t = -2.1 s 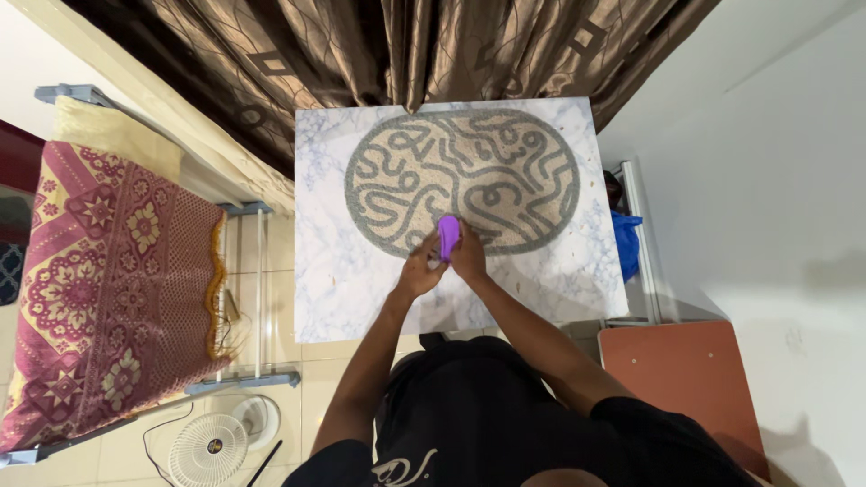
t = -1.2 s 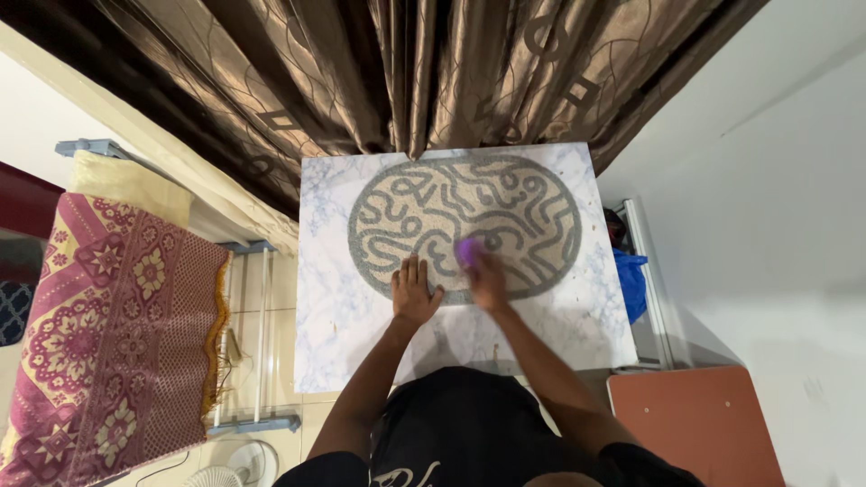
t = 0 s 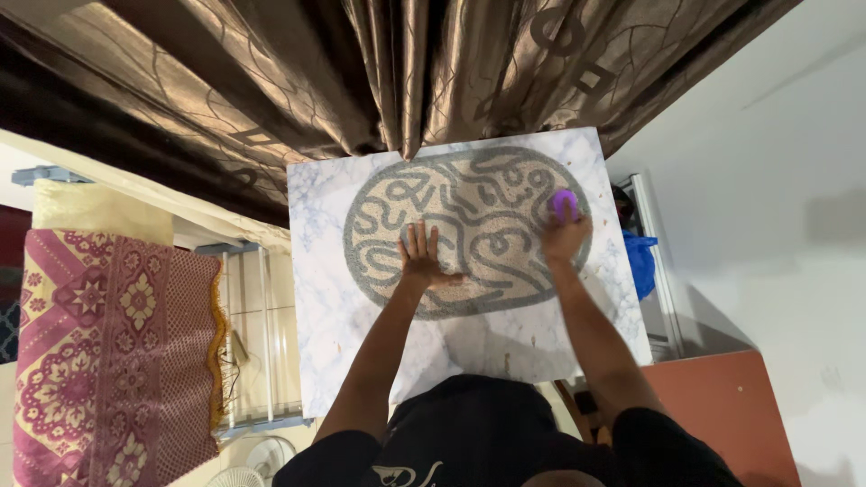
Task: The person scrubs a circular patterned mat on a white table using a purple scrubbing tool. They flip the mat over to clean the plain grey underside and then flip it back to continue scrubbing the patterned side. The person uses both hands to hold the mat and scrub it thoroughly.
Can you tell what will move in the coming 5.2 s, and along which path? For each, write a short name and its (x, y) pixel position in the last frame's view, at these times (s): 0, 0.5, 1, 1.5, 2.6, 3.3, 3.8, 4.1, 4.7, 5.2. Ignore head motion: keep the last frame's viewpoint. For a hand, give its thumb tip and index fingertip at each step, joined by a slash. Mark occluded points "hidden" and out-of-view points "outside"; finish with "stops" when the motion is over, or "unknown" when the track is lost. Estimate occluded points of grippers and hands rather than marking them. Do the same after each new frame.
purple scrubbing brush: (564, 206) (449, 168) (448, 163) (554, 166) (510, 272) (533, 277) (479, 277) (581, 263) (532, 221) (458, 188)
left hand: (467, 281)/(434, 227) (464, 279)/(431, 227) (466, 280)/(431, 228) (465, 282)/(432, 229) (458, 272)/(426, 241) (473, 319)/(434, 261) (472, 308)/(432, 255) (467, 298)/(433, 249) (468, 298)/(449, 225) (469, 296)/(448, 223)
right hand: (571, 199)/(570, 201) (451, 177)/(443, 170) (453, 175)/(449, 160) (548, 160)/(546, 165) (511, 285)/(513, 267) (537, 286)/(531, 271) (475, 293)/(478, 274) (571, 273)/(576, 253) (532, 236)/(530, 225) (460, 199)/(459, 181)

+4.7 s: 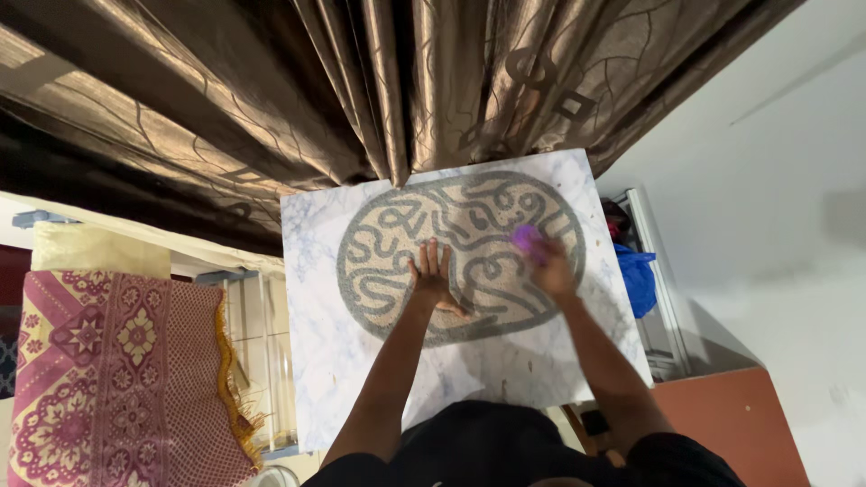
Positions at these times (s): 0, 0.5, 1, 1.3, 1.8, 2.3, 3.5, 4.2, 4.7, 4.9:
purple scrubbing brush: (526, 239) (451, 210) (505, 174) (470, 185) (493, 213) (580, 275) (328, 267) (328, 245) (457, 285) (383, 254)
left hand: (466, 319)/(445, 246) (467, 318)/(443, 245) (467, 318)/(443, 244) (466, 318)/(443, 244) (467, 321)/(443, 246) (459, 306)/(429, 271) (347, 262)/(321, 254) (344, 240)/(323, 234) (467, 293)/(466, 276) (382, 267)/(373, 262)
right hand: (528, 255)/(525, 244) (453, 221)/(451, 203) (500, 182)/(495, 171) (468, 196)/(467, 181) (489, 216)/(517, 203) (570, 280)/(582, 266) (478, 288)/(488, 263) (484, 265)/(493, 246) stops

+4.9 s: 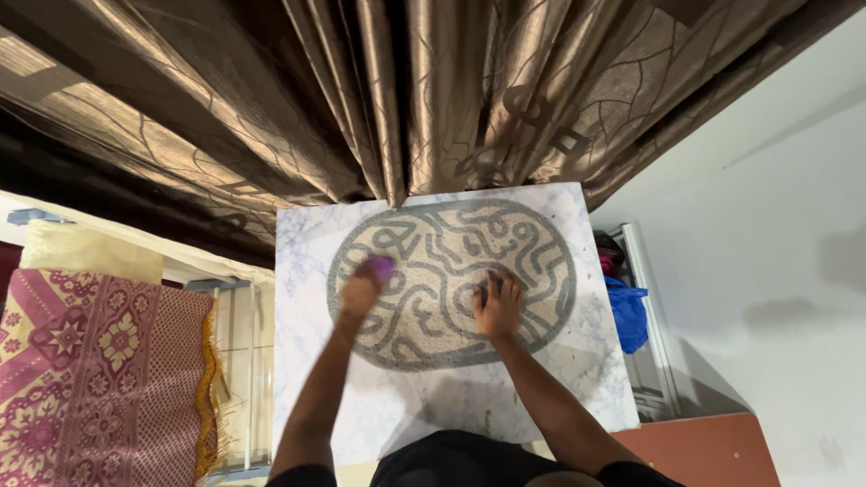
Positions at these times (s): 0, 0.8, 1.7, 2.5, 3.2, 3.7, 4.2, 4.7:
purple scrubbing brush: (379, 269) (376, 222) (318, 290) (348, 326) (352, 333) (441, 348) (394, 294) (379, 303)
left hand: (378, 282)/(369, 277) (383, 224)/(388, 210) (330, 285)/(311, 275) (358, 321)/(336, 312) (348, 324)/(340, 331) (448, 349)/(446, 341) (399, 296)/(394, 284) (381, 303)/(397, 298)
right hand: (478, 291)/(489, 272) (477, 289)/(489, 270) (478, 291)/(489, 270) (482, 334)/(492, 301) (489, 339)/(493, 306) (487, 332)/(494, 309) (484, 317)/(497, 305) (465, 315)/(484, 289)

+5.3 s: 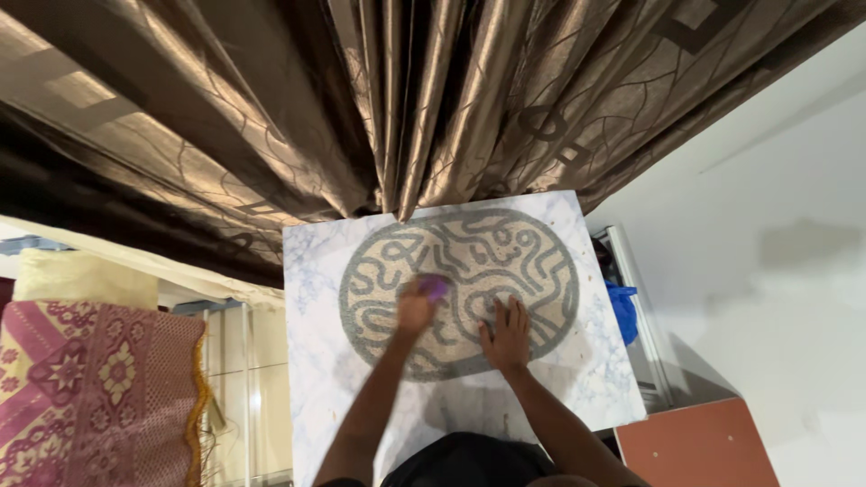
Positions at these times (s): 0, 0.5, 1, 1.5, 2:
purple scrubbing brush: (433, 287) (426, 247) (341, 240) (393, 314) (437, 362)
left hand: (445, 297)/(440, 288) (437, 248)/(425, 234) (354, 245)/(338, 230) (405, 322)/(387, 301) (432, 366)/(435, 344)
right hand: (481, 323)/(498, 299) (481, 323)/(496, 298) (481, 324)/(496, 299) (471, 327)/(494, 295) (495, 365)/(491, 349)

